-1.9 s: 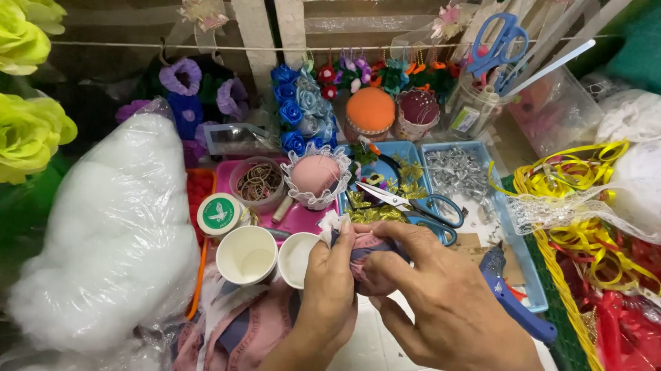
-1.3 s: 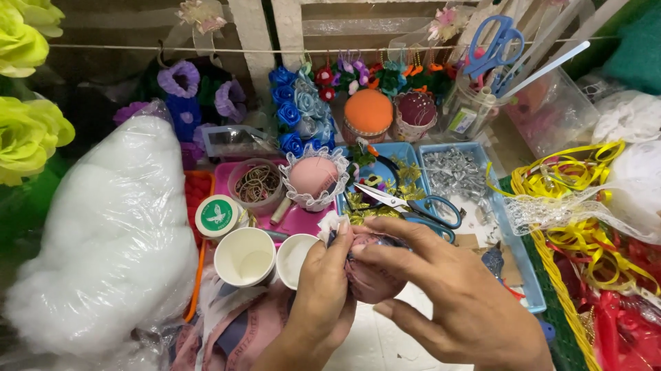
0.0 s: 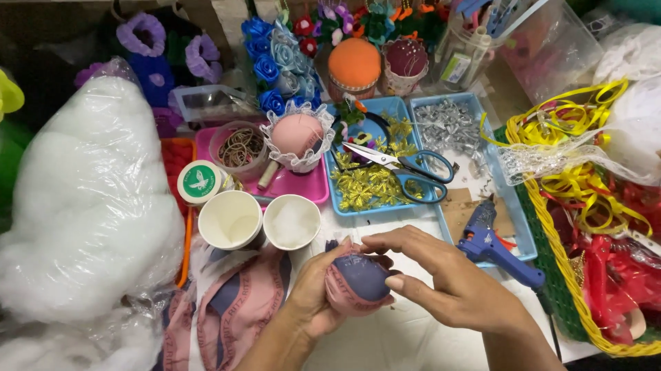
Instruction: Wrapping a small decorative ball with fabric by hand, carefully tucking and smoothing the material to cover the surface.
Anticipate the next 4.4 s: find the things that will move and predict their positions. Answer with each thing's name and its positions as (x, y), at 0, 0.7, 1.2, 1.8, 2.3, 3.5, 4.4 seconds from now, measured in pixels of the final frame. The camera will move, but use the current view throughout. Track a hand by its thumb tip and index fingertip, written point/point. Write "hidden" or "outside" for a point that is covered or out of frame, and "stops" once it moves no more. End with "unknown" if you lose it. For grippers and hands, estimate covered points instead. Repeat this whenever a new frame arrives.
pink and navy fabric-wrapped ball: (358, 283) (356, 277) (337, 265) (347, 272) (344, 265) (377, 274) (382, 279)
left hand: (351, 237)/(373, 248) (351, 251)/(361, 247) (329, 247)/(353, 237) (338, 256)/(368, 240) (331, 247)/(360, 233) (385, 279)/(378, 264) (394, 272)/(378, 268)
right hand: (390, 280)/(364, 243) (384, 255)/(343, 246) (405, 281)/(395, 261) (392, 252)/(387, 263) (399, 281)/(382, 269) (390, 274)/(395, 278) (382, 251)/(389, 254)

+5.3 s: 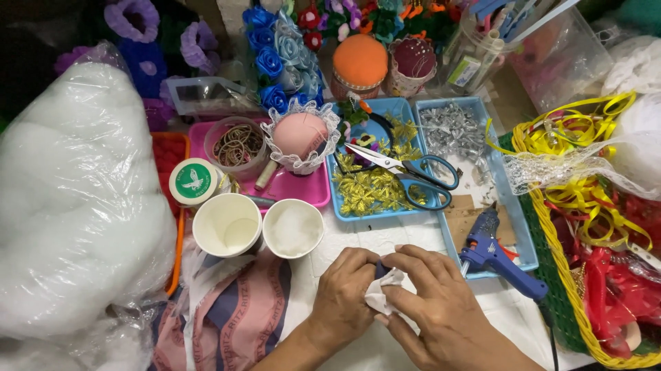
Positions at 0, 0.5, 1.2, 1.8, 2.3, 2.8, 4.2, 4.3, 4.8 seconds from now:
left hand: (381, 277)/(378, 277) (383, 278)/(371, 284) (367, 282)/(364, 288) (381, 286)/(366, 289) (379, 292)/(378, 281) (389, 291)/(384, 274) (394, 285)/(391, 276) (396, 288)/(393, 275) (388, 266)/(404, 277)
right hand: (378, 314)/(385, 294) (354, 342)/(391, 303) (347, 340)/(391, 296) (354, 344)/(392, 310) (358, 344)/(394, 306) (384, 327)/(391, 302) (414, 285)/(405, 255) (402, 307)/(397, 259) (424, 267)/(424, 273)

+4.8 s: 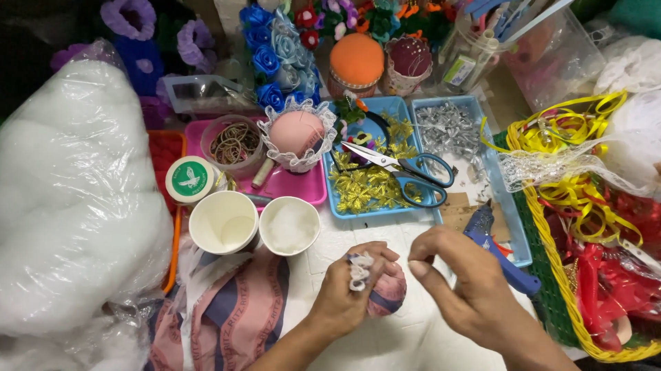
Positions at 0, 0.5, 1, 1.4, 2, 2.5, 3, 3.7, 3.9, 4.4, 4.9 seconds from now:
pink and navy fabric-wrapped ball: (382, 288) (368, 283) (359, 290) (357, 275) (369, 276) (366, 273) (371, 286) (384, 287) (386, 276) (377, 272) (371, 276)
left hand: (381, 261)/(398, 273) (354, 244)/(372, 254) (349, 250)/(363, 260) (340, 238)/(375, 240) (353, 240)/(362, 245) (347, 235)/(346, 246) (371, 284)/(378, 263) (380, 282)/(375, 273) (385, 280)/(376, 267) (374, 277)/(372, 263) (388, 294)/(378, 240)
right hand: (416, 262)/(416, 267) (398, 293)/(393, 253) (393, 300)/(377, 264) (382, 283)/(369, 252) (371, 319)/(358, 268) (419, 295)/(408, 278) (371, 297)/(367, 275) (383, 270)/(388, 276) (377, 291)/(377, 260) (392, 275)/(377, 267) (388, 271)/(375, 269)

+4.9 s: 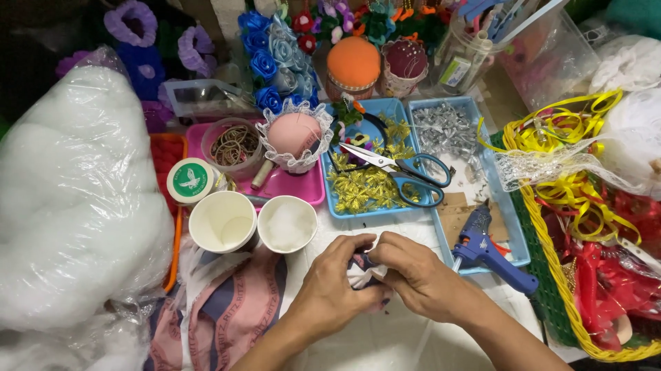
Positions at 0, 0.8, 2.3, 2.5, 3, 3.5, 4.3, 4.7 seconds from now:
pink and navy fabric-wrapped ball: (368, 274) (364, 287) (369, 290) (376, 288) (370, 295) (372, 281) (365, 287) (368, 278)
left hand: (384, 293)/(374, 239) (383, 301)/(379, 285) (383, 283)/(383, 272) (383, 288)/(381, 278) (381, 284)/(382, 276) (381, 286)/(373, 285) (378, 286)/(380, 281) (376, 286)/(364, 289)
right hand: (384, 269)/(371, 268) (389, 285)/(365, 285) (387, 293)/(374, 280) (389, 256)/(395, 264) (385, 283)/(380, 281) (375, 253)/(385, 261) (372, 274)/(383, 283) (368, 252)/(386, 265)

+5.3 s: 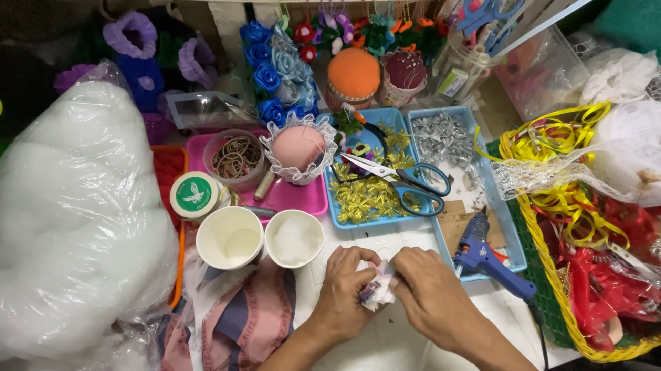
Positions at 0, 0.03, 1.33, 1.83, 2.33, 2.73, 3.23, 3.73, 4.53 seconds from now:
left hand: (392, 292)/(378, 289) (395, 294)/(375, 291) (403, 302)/(393, 287) (397, 301)/(388, 288) (396, 302)/(392, 283) (395, 303)/(391, 285) (395, 303)/(392, 286) (395, 302)/(390, 290) (397, 310)/(396, 284)
right hand: (389, 279)/(400, 285) (391, 273)/(403, 282) (407, 274)/(405, 275) (391, 300)/(392, 285) (408, 300)/(401, 291) (399, 299)/(397, 294) (385, 316)/(388, 301) (383, 323)/(386, 304) (398, 303)/(392, 311)

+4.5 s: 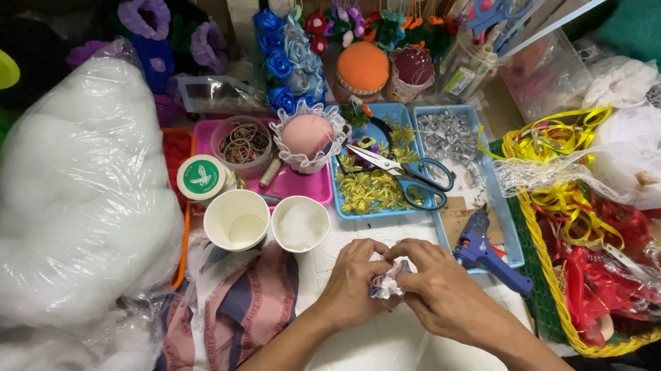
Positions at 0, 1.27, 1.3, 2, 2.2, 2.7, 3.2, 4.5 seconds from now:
pink and navy fabric-wrapped ball: (387, 283) (389, 286) (389, 287) (389, 288) (383, 288) (388, 284) (384, 285) (397, 296)
left hand: (399, 299)/(398, 274) (398, 295)/(398, 274) (395, 290)/(397, 273) (398, 295)/(405, 275) (394, 297)/(397, 277) (395, 293)/(395, 275) (391, 299)/(396, 271) (397, 270)/(414, 255)
right hand: (400, 291)/(394, 299) (385, 311)/(391, 285) (382, 314)/(389, 283) (392, 301)/(381, 270) (397, 288)/(384, 285) (392, 284)/(391, 288) (399, 287)/(395, 287) (384, 325)/(391, 268)

